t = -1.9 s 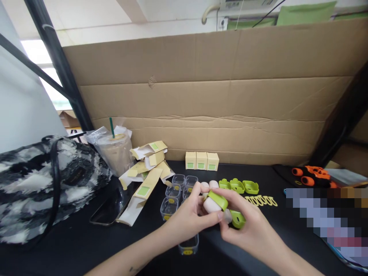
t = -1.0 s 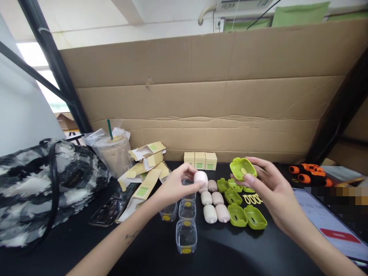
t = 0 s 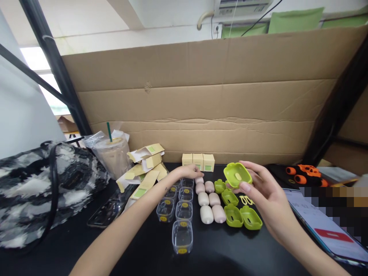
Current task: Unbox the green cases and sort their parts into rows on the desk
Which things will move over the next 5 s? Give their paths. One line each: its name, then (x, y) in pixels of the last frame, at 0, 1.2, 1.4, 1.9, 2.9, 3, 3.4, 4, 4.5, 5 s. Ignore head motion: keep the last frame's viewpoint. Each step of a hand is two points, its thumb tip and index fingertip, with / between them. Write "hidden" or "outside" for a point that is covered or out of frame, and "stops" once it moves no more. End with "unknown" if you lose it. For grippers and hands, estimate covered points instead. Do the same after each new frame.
green plastic lid: (237, 175) (209, 201) (210, 202) (211, 207) (217, 213) (219, 213) (247, 175) (275, 158) (224, 166) (219, 175)
small yellow loop clip: (237, 176) (217, 201) (218, 202) hidden hidden hidden (220, 171) (262, 214) stops
left hand: (206, 172)/(204, 170) (211, 205)/(214, 202) (212, 206)/(216, 203) (210, 206)/(214, 204) (213, 213)/(216, 214) (214, 212)/(218, 212) (218, 172)/(221, 174) (265, 212)/(266, 214) (207, 177)/(210, 180) (176, 178)/(179, 181)
right hand: (240, 180)/(241, 165) (216, 205)/(219, 205) (214, 206)/(218, 206) (212, 222)/(206, 193) (226, 223)/(219, 220) (227, 222)/(221, 220) (248, 182)/(252, 183) (273, 165)/(280, 159) (224, 167)/(223, 161) (217, 175)/(215, 172)

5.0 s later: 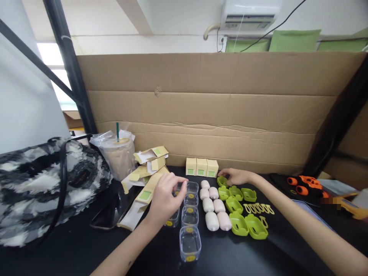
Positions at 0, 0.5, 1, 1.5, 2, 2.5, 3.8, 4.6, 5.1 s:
small tan carton with green label: (212, 168) (211, 168) (212, 169) (219, 197) (219, 200) (206, 188) (210, 185) (203, 170) (204, 178)
green plastic lid: hidden hidden hidden hidden hidden hidden (215, 196) (228, 247) (228, 248)
small yellow loop clip: hidden hidden hidden hidden hidden hidden (220, 201) (230, 238) (229, 245)
left hand: (184, 182)/(187, 185) (184, 183)/(186, 186) (188, 190)/(191, 182) (215, 207)/(223, 183) (210, 211)/(219, 191) (198, 196)/(202, 180) (200, 198)/(206, 200) (195, 180)/(184, 165) (196, 176)/(194, 177)
right hand: (220, 181)/(218, 177) (212, 166)/(210, 161) (210, 167)/(208, 161) (222, 200)/(218, 184) (229, 205)/(216, 194) (223, 220)/(218, 219) (225, 203)/(220, 202) (232, 239)/(232, 243) (227, 206)/(213, 198)

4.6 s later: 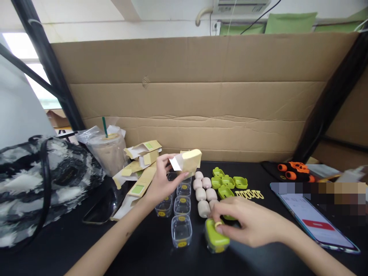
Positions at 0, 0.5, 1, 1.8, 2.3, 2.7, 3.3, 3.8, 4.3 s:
small tan carton with green label: (189, 161) (191, 170) (198, 177) (199, 173) (197, 176) (198, 182) (207, 188) (189, 160) (144, 144)
left hand: (185, 172)/(174, 158) (186, 167)/(185, 169) (196, 179)/(191, 176) (195, 179)/(191, 173) (192, 175)/(187, 175) (199, 179)/(187, 172) (199, 186)/(196, 172) (163, 178)/(181, 166) (134, 151)/(140, 140)
right hand: (221, 225)/(221, 228) (217, 195)/(202, 188) (215, 199)/(208, 192) (223, 203)/(214, 200) (224, 201)/(207, 196) (219, 202)/(204, 202) (227, 204)/(213, 198) (227, 191)/(222, 184) (224, 199)/(217, 195)

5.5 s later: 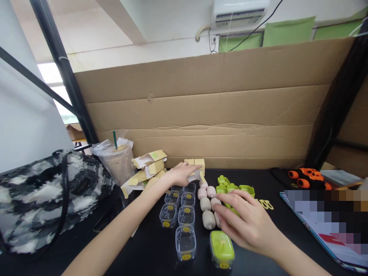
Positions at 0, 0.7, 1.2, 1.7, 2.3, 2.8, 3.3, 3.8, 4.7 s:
small tan carton with green label: (194, 173) (139, 146) (134, 155) stops
green plastic lid: (222, 246) (222, 246) (222, 246) (223, 248) (217, 213) (218, 209) (222, 201) (229, 204) (222, 210)
clear plastic cup with yellow sticker: (223, 262) (223, 262) (223, 262) (223, 261) (207, 218) (208, 214) (202, 215) (158, 229) (166, 244)
white egg-shaped piece: hidden hidden hidden hidden (210, 216) (211, 212) (217, 206) (223, 209) (216, 217)
small yellow loop clip: (223, 244) (223, 244) (223, 244) (223, 237) (225, 206) (225, 203) (231, 195) hidden hidden
left hand: (186, 179)/(202, 168) (143, 153)/(141, 145) (137, 162)/(131, 153) (216, 231)/(213, 209) (225, 239)/(216, 195) (224, 229)/(217, 190) (212, 225)/(203, 185) (154, 241)/(153, 245) (174, 253)/(184, 228)
right hand: (222, 213)/(214, 207) (223, 218)/(213, 214) (226, 215)/(216, 212) (227, 243)/(224, 241) (223, 207)/(219, 211) (225, 204)/(220, 203) (230, 195)/(227, 197) (235, 193)/(234, 202) (226, 198)/(225, 206)

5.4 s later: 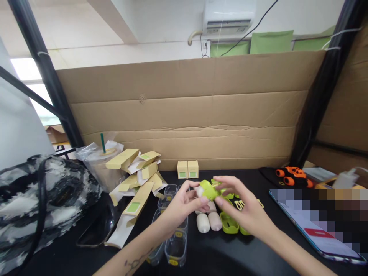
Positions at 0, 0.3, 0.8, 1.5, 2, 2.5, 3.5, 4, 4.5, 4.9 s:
green plastic lid: (208, 190) (207, 201) (205, 206) (212, 200) (235, 174) (233, 178) (206, 202) (206, 209) (208, 211) (206, 207)
white egg-shaped piece: (201, 192) (200, 204) (202, 215) (203, 205) (205, 177) (205, 185) stops
small yellow loop clip: hidden hidden hidden hidden hidden hidden (212, 199) (215, 209) (216, 212) (213, 205)
left hand: (210, 198)/(202, 188) (208, 207)/(198, 196) (212, 222)/(209, 192) (209, 219)/(201, 192) (210, 174)/(208, 172) (211, 183)/(209, 180) (208, 208)/(203, 200) (208, 211)/(210, 207) (213, 214)/(213, 212) (211, 209)/(211, 207)
right hand: (216, 197)/(213, 182) (210, 217)/(208, 197) (216, 223)/(209, 206) (211, 216)/(214, 200) (235, 177)/(236, 165) (232, 182)/(233, 168) (216, 204)/(212, 196) (213, 212)/(220, 217) (215, 212)/(223, 219) (213, 210)/(215, 214)

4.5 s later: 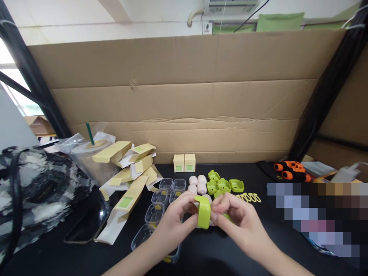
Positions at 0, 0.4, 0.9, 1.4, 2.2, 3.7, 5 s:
green plastic lid: (204, 212) (201, 207) (205, 212) (235, 179) (224, 174) (221, 177) hidden
small yellow loop clip: (212, 210) (208, 203) (203, 204) (199, 205) (197, 220) (258, 214) (250, 217)
left hand: (208, 213)/(209, 210) (207, 208)/(207, 204) (200, 218)/(204, 216) (200, 202)/(199, 201) (201, 210)/(201, 209) (201, 204)/(198, 197) (188, 199)/(192, 196)
right hand: (211, 210)/(219, 218) (209, 209)/(211, 212) (208, 229)/(197, 221) (235, 189)/(242, 188) (221, 174)/(223, 172) (261, 210)/(262, 210) (188, 161)/(188, 156)

